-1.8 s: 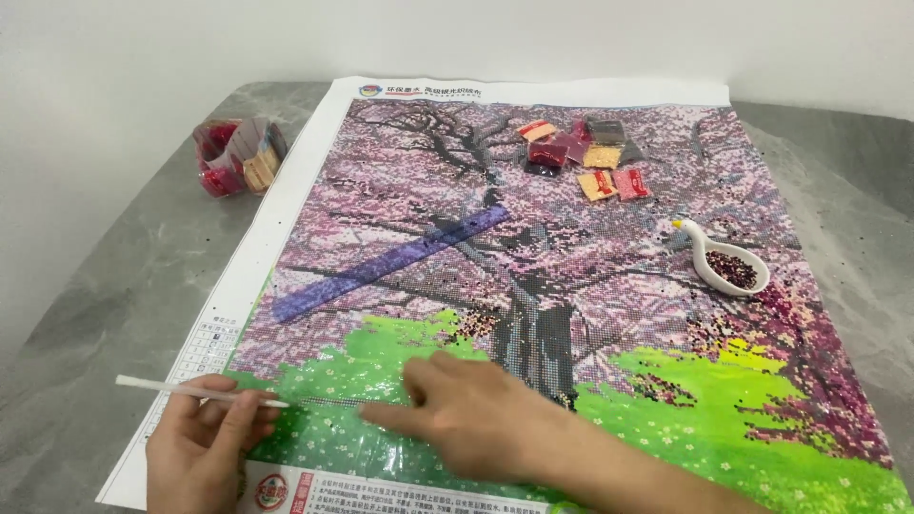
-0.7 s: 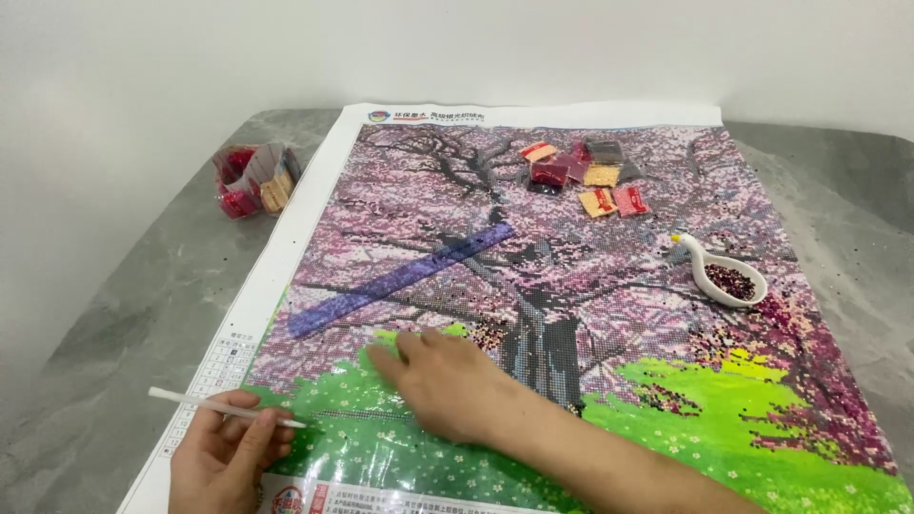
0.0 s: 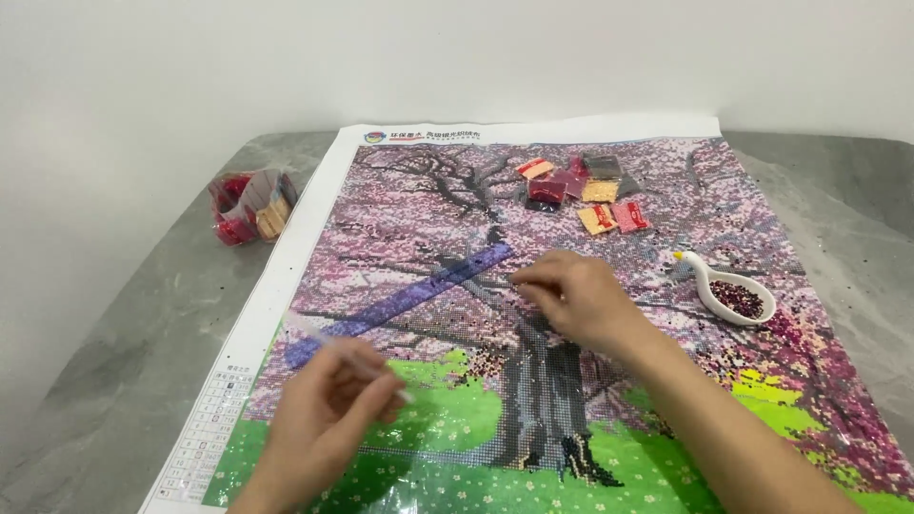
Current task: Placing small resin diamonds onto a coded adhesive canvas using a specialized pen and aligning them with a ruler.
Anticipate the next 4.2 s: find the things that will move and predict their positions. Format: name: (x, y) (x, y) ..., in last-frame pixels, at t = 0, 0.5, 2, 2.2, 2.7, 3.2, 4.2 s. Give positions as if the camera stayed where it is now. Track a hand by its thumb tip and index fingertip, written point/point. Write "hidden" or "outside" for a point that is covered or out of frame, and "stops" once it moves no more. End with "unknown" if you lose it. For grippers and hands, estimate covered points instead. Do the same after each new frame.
translucent white applicator pen: (350, 357) (448, 338) (449, 341) (445, 338) (506, 366) (528, 360) (479, 290)
left hand: (392, 383)/(395, 375) (466, 368)/(465, 362) (466, 374)/(465, 367) (469, 372)/(466, 364) (549, 406)/(534, 398) (594, 412)/(569, 402) (541, 299)/(518, 299)
right hand: (523, 293)/(510, 282) (537, 286)/(531, 278) (535, 290)/(529, 281) (534, 290)/(529, 281) (535, 289)/(530, 279) (536, 292)/(531, 281) (603, 327)/(606, 302)

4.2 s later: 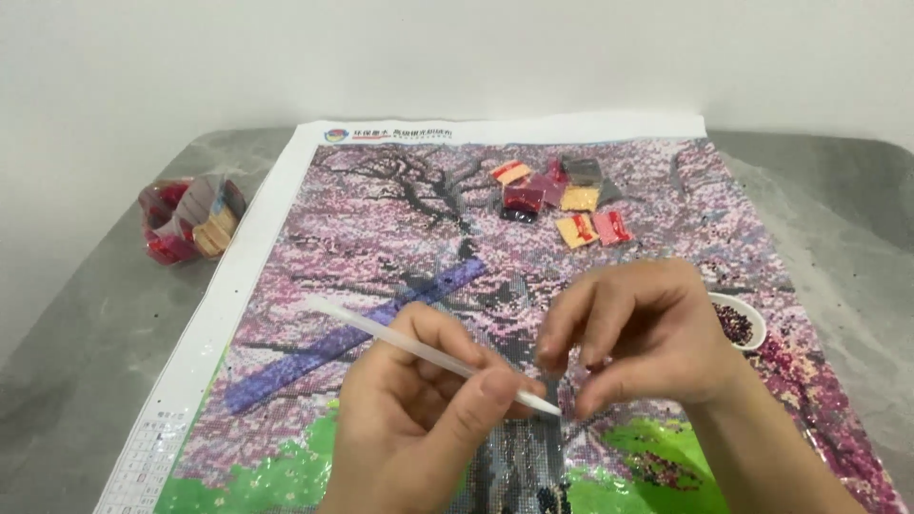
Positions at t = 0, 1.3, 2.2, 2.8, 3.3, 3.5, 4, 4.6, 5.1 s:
translucent white applicator pen: (433, 356) (519, 427) (466, 436) (458, 432) (440, 428) (420, 420) (472, 393) (514, 423) (516, 421)
left hand: (507, 369)/(480, 364) (545, 440)/(474, 439) (554, 436)/(494, 439) (548, 424)/(496, 415) (546, 418)/(503, 402) (547, 413)/(497, 393) (568, 410)/(533, 403) (555, 466)/(539, 452) (550, 471)/(535, 457)
right hand: (583, 406)/(586, 372) (619, 434)/(679, 386) (593, 414)/(664, 378) (585, 400)/(645, 371) (590, 406)/(648, 370) (595, 411)/(655, 370) (554, 273)/(554, 279) (503, 297)/(509, 311) (500, 299)/(510, 317)

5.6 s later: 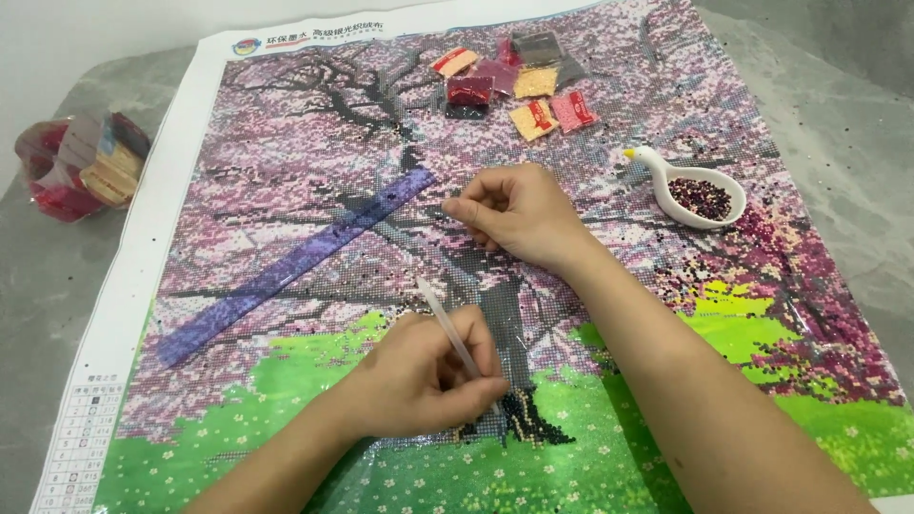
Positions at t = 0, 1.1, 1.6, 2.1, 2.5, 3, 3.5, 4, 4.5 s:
translucent white applicator pen: (461, 350) (482, 336) (481, 322) (490, 352) (489, 344) (474, 335) (423, 266) (398, 315) (398, 315)
translucent purple ruler: (300, 263) (300, 263) (300, 263) (300, 263) (300, 263) (300, 263) (300, 263) (325, 239) (356, 206)
left hand: (505, 391)/(484, 379) (517, 385)/(499, 362) (517, 380)/(499, 354) (519, 394)/(482, 383) (522, 390)/(501, 377) (519, 384)/(502, 372) (430, 330)/(421, 295) (335, 265)/(319, 228) (346, 243)/(345, 216)
right hand: (446, 206)/(457, 222) (448, 204)/(459, 221) (451, 206)/(458, 220) (449, 205)/(460, 221) (450, 207)/(460, 220) (450, 207)/(458, 219) (453, 207)/(450, 199) (459, 214)/(458, 199) (484, 142)/(503, 112)

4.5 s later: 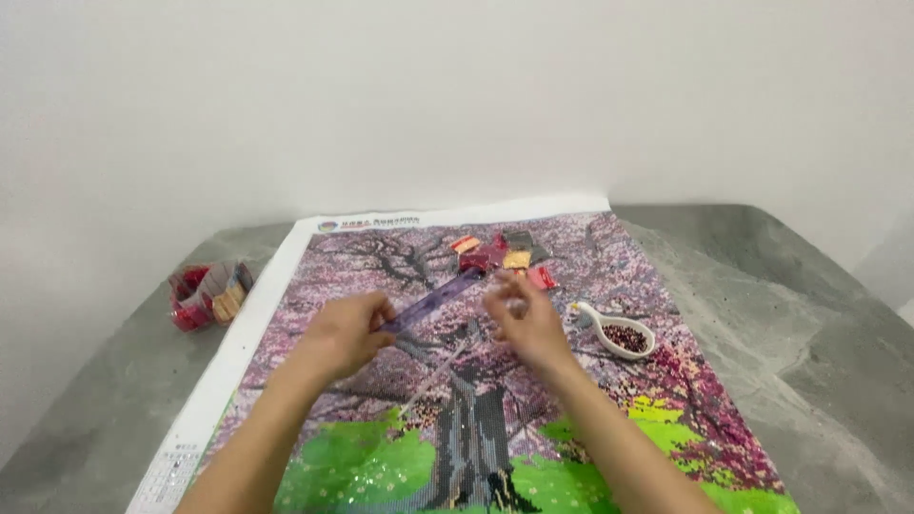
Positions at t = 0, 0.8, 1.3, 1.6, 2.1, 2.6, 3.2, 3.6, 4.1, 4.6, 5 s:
translucent purple ruler: (396, 326) (470, 477) (468, 478) (472, 480) (475, 482) (473, 480) (500, 438) (484, 367) (465, 358) (455, 365) (455, 365)
left hand: (388, 347)/(388, 331) (475, 492)/(462, 456) (477, 498)/(461, 457) (484, 490)/(476, 435) (479, 441)/(494, 430) outside/(447, 460) (459, 440)/(452, 426) (454, 364)/(445, 352) (422, 350)/(420, 347) (421, 345)/(420, 341) (441, 347)/(449, 326)
right hand: (478, 291)/(491, 275) (560, 461)/(585, 447) (528, 495)/(543, 492) (532, 486)/(545, 492) (534, 487)/(550, 493) (528, 491)/(545, 496) (578, 387)/(574, 405) (573, 357)/(568, 345) (537, 345)/(540, 328) (558, 317)/(563, 316) (569, 324)/(580, 291)

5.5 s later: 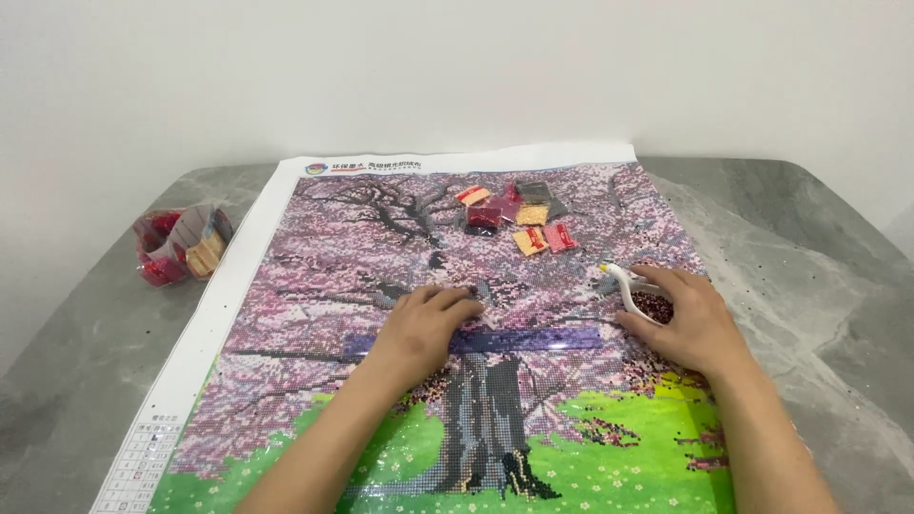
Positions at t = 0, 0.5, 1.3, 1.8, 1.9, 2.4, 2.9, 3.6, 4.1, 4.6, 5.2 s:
translucent white applicator pen: hidden (450, 287) (434, 269) (418, 274) (408, 266) (325, 215) (335, 215) (354, 213) (357, 217) (349, 215) (365, 223)
translucent purple ruler: (477, 341) (477, 341) (477, 341) (477, 341) (477, 341) (477, 341) (477, 341) (447, 336) (473, 312) (493, 274) (483, 267)
white duck-shaped dish of resin diamonds: (650, 303) (602, 302) (623, 297) (633, 296) stops
left hand: (449, 317)/(480, 313) (451, 284)/(466, 280) (437, 260)/(439, 242) (416, 255)/(419, 239) (403, 245)/(409, 229) (320, 199)/(328, 189) (338, 203)/(347, 196) (347, 203)/(362, 194) (351, 205)/(368, 199) (344, 203)/(360, 199) (363, 210)/(377, 209)
right hand: (620, 318)/(635, 269) (572, 325)/(585, 276) (595, 317)/(615, 274) (591, 304)/(623, 264) (591, 296)/(625, 256) (530, 412)/(517, 379) (462, 366)/(446, 347) (525, 349)/(469, 302) (540, 315)/(501, 278) (520, 281)/(497, 270) (481, 295)/(469, 296)

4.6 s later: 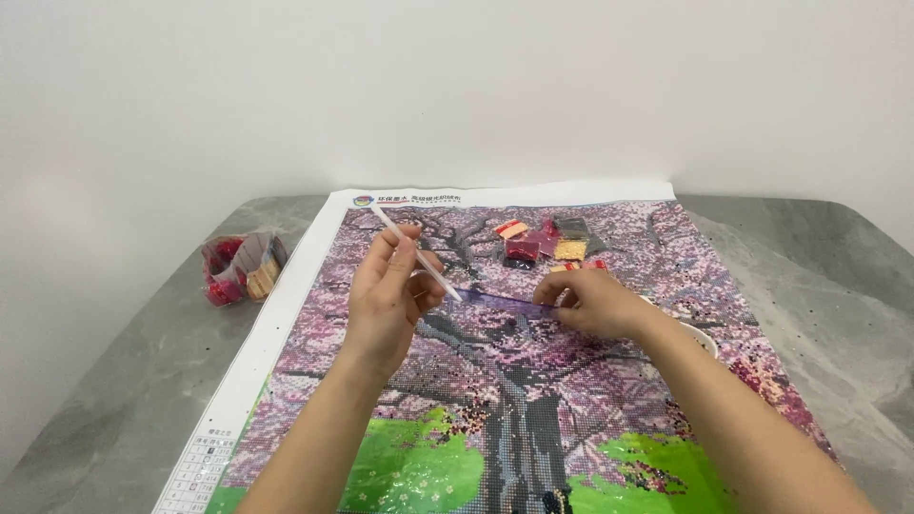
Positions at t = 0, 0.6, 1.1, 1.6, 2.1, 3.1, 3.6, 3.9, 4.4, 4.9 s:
translucent white applicator pen: (416, 253) (429, 260) (445, 287) (456, 333) (464, 367) (467, 367) (478, 388) (450, 349) (470, 370) (473, 372)
left hand: (402, 238)/(414, 234) (418, 245)/(429, 244) (455, 282)/(445, 280) (466, 338)/(461, 328) (479, 376)/(475, 371) (482, 376)/(474, 371) (493, 380)/(477, 372) (473, 353)/(464, 352) (486, 382)/(474, 379) (489, 384)/(473, 382)
right hand: (560, 316)/(537, 305) (519, 328)/(507, 328) (505, 308)/(502, 301) (537, 286)/(535, 287) (499, 331)/(493, 334) (493, 337)/(493, 339) (493, 339)/(492, 341) (492, 344)/(491, 344) (490, 351)/(493, 347) (489, 352)/(494, 348)

